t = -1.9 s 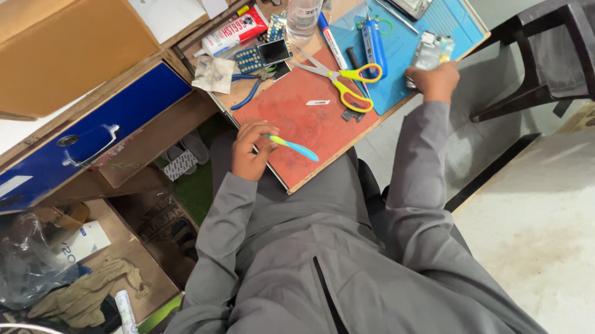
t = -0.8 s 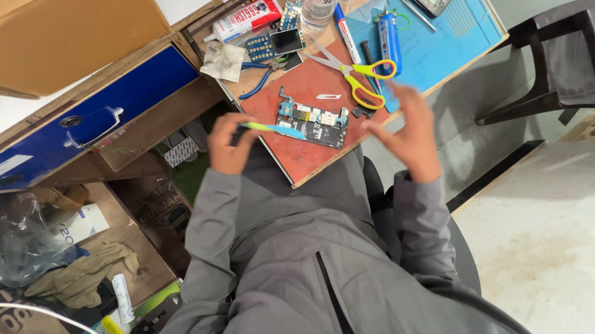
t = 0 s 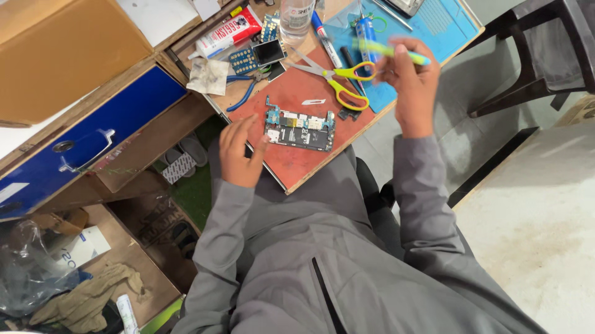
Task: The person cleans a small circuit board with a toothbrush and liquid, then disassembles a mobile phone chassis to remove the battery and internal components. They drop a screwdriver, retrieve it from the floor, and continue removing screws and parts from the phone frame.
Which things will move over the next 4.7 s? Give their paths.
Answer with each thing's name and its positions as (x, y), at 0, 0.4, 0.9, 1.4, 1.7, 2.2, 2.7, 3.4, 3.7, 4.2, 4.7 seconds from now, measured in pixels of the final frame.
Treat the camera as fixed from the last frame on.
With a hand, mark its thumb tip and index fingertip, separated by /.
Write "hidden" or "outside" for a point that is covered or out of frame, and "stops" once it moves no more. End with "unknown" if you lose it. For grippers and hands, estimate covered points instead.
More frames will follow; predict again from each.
green and blue toothbrush: (390, 52) (341, 27) (341, 27) (341, 27) (341, 27) (341, 27) (341, 27) (341, 27) (341, 27) hidden hidden
phone chassis frame: (300, 130) (300, 130) (300, 130) (300, 130) (296, 129) (282, 135) (294, 124) (296, 126) (295, 126) (293, 125) (295, 120)
narrow blue circuit board: (299, 120) (299, 120) (300, 95) (321, 80) (313, 74) stops
black phone battery: (306, 137) (306, 137) (306, 137) (306, 137) (303, 133) (286, 142) (291, 131) (293, 131) (292, 131) (292, 130) (290, 117)
left hand: (267, 138)/(254, 116) (266, 133)/(268, 124) (248, 132)/(249, 126) (245, 132)/(246, 123) (254, 136)/(253, 128) (265, 145)/(241, 123) (285, 140)/(265, 108) (293, 165)/(272, 111) (292, 165)/(271, 112) (293, 165)/(269, 111) (297, 162)/(271, 107)
right hand: (400, 49)/(391, 43) (344, 109)/(348, 92) (320, 107)/(324, 106) (329, 111)/(325, 120) (315, 151)/(325, 120) (309, 162)/(315, 138) (307, 161)/(307, 125) (316, 150)/(289, 107) (313, 149)/(290, 106) (304, 150)/(292, 106) (284, 129)/(306, 116)

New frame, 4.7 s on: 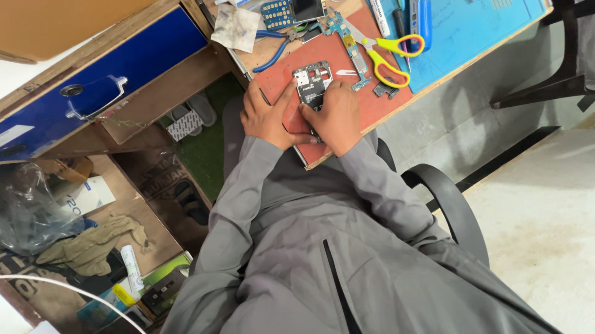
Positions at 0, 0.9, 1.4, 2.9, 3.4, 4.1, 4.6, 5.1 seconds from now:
phone chassis frame: (317, 100) (318, 93) (318, 94) (296, 91) (307, 93) (321, 92) (328, 93) (327, 93)
black phone battery: (312, 96) (319, 101) (318, 103) (295, 102) (304, 103) (318, 100) (322, 101) (323, 101)
small metal scalpel blade: (346, 72) (346, 72) (346, 72) (362, 72) (336, 90) hidden hidden hidden
left hand: (314, 145)/(293, 83) (298, 103)/(303, 99) (297, 99)/(297, 99) (276, 89)/(283, 90) (287, 90)/(291, 85) (306, 98)/(310, 89) (308, 98)/(312, 89) (311, 101)/(315, 92)
right hand: (303, 109)/(329, 96) (306, 115)/(333, 90) (306, 117)/(332, 94) (351, 60)/(354, 58) (338, 94)/(338, 88) (346, 92)/(337, 88) (348, 90)/(342, 85) (338, 80)/(358, 73)

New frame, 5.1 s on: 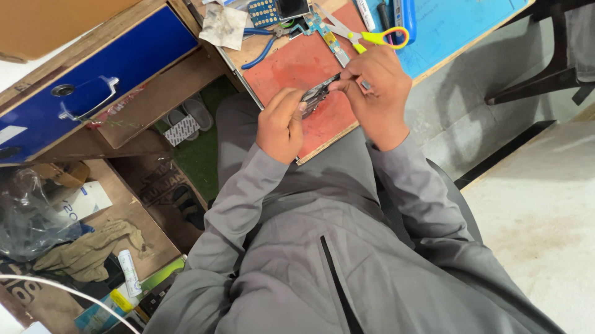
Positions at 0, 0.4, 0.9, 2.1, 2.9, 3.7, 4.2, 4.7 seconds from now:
phone chassis frame: (317, 95) (316, 96) (301, 92) (294, 85) (296, 86) (284, 86) stops
black phone battery: (312, 102) (310, 105) (299, 102) (295, 97) (295, 96) (285, 96) (284, 100) (284, 100)
small metal scalpel blade: hidden hidden (330, 74) (316, 96) (307, 96) (304, 86) (303, 91) (303, 92)
left hand: (301, 103)/(305, 94) (299, 102)/(304, 94) (279, 92)/(284, 87) (265, 87)/(274, 77) (281, 99)/(282, 88) (259, 85)/(268, 76) (255, 85)/(261, 69) (255, 83)/(261, 68)
right hand: (327, 80)/(347, 72) (334, 79)/(346, 73) (337, 75)/(352, 69) (323, 100)/(327, 96) (314, 101)/(312, 99) (311, 84)/(318, 86) (309, 86)/(313, 86) (306, 88)/(315, 87)

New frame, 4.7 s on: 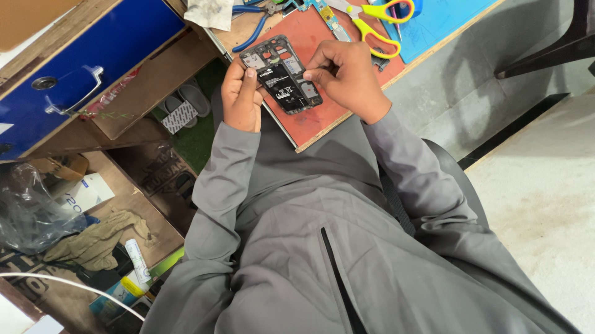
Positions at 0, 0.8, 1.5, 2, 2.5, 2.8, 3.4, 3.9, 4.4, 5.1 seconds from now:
phone chassis frame: (281, 75) (287, 59) (297, 59) stops
black phone battery: (282, 88) hidden hidden hidden hidden (335, 43) stops
small metal scalpel blade: (302, 78) (310, 61) hidden hidden hidden hidden hidden hidden hidden hidden
sliding work tray with red and blue mats: (355, 17) (355, 17) (355, 17) (346, 20) (291, 20) (254, 20) stops
left hand: (252, 68)/(258, 52) (253, 53)/(264, 45) (238, 59)/(237, 69) (243, 78)/(247, 75) (231, 79)/(238, 80) (249, 75)/(250, 72) (277, 134)/(278, 133) (290, 190)/(289, 189) (293, 200)/(290, 200) (294, 136)/(290, 136)
right hand: (306, 73)/(315, 71) (317, 54)/(323, 58) (339, 67)/(344, 69) (344, 61)/(344, 64) unknown

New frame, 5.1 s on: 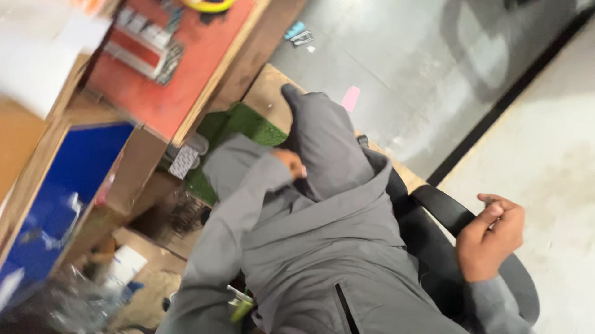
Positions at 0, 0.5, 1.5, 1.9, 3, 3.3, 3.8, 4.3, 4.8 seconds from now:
black phone battery: (301, 38) (301, 38) (301, 38) (318, 74) (388, 152) (334, 213) (186, 236) (168, 210) (169, 132)
small blue needle-tip bottle: (295, 31) (295, 31) (303, 72) (310, 63) (376, 178) (315, 239) (208, 246) (198, 220) (212, 151)
sliding work tray with red and blue mats: (181, 51) (181, 51) (181, 51) (181, 51) (181, 51) (181, 51) (181, 51) outside outside
left hand: (302, 170)/(298, 169) (301, 97)/(299, 99) (304, 93)/(302, 76) (306, 76)/(309, 67) (382, 146)/(385, 133) (335, 188)/(342, 176) (208, 190)/(215, 173) (196, 172)/(197, 158) (204, 98)/(210, 83)
right hand: (494, 205)/(485, 210) (437, 197)/(439, 199) (333, 138)/(334, 137) (330, 130)/(330, 128) (359, 207)/(362, 200) (429, 268)/(434, 255) (330, 32)/(314, 29) (361, 24)/(344, 13) (385, 44)/(369, 34)

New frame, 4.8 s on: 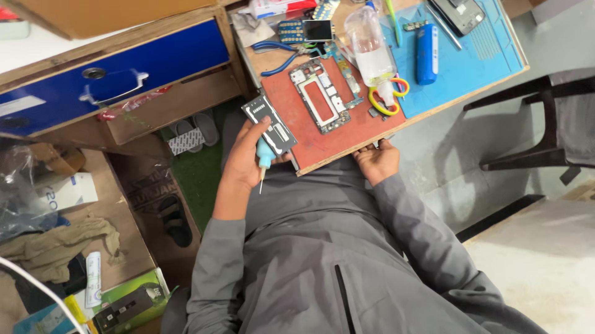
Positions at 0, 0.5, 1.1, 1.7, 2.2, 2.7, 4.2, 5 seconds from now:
phone chassis frame: (320, 96) (320, 96) (320, 96) (320, 96) (320, 96) (320, 96) (301, 135) (304, 139)
black phone battery: (270, 125) (305, 36) (318, 46) stops
small metal scalpel blade: hidden hidden (356, 163) hidden hidden hidden (302, 125) hidden
small blue needle-tip bottle: (265, 153) (286, 62) (272, 64) (274, 56) (256, 66) stops
clear plastic bottle: (371, 51) (371, 51) (371, 51) (386, 60) (421, 24) hidden (461, 71) (461, 71)
sliding work tray with red and blue mats: (379, 63) (371, 64) (367, 93) stops
left hand: (265, 120)/(270, 113) (302, 29)/(302, 37) (261, 58)/(273, 58) (285, 76)/(269, 55) (228, 330)/(277, 285) outside/(280, 295) (305, 175)/(280, 141) (303, 178)/(285, 142)
right hand: (382, 138)/(373, 127) (378, 146)/(367, 138) (372, 162)/(367, 157) (406, 106)/(404, 108) outside/(483, 3) unknown

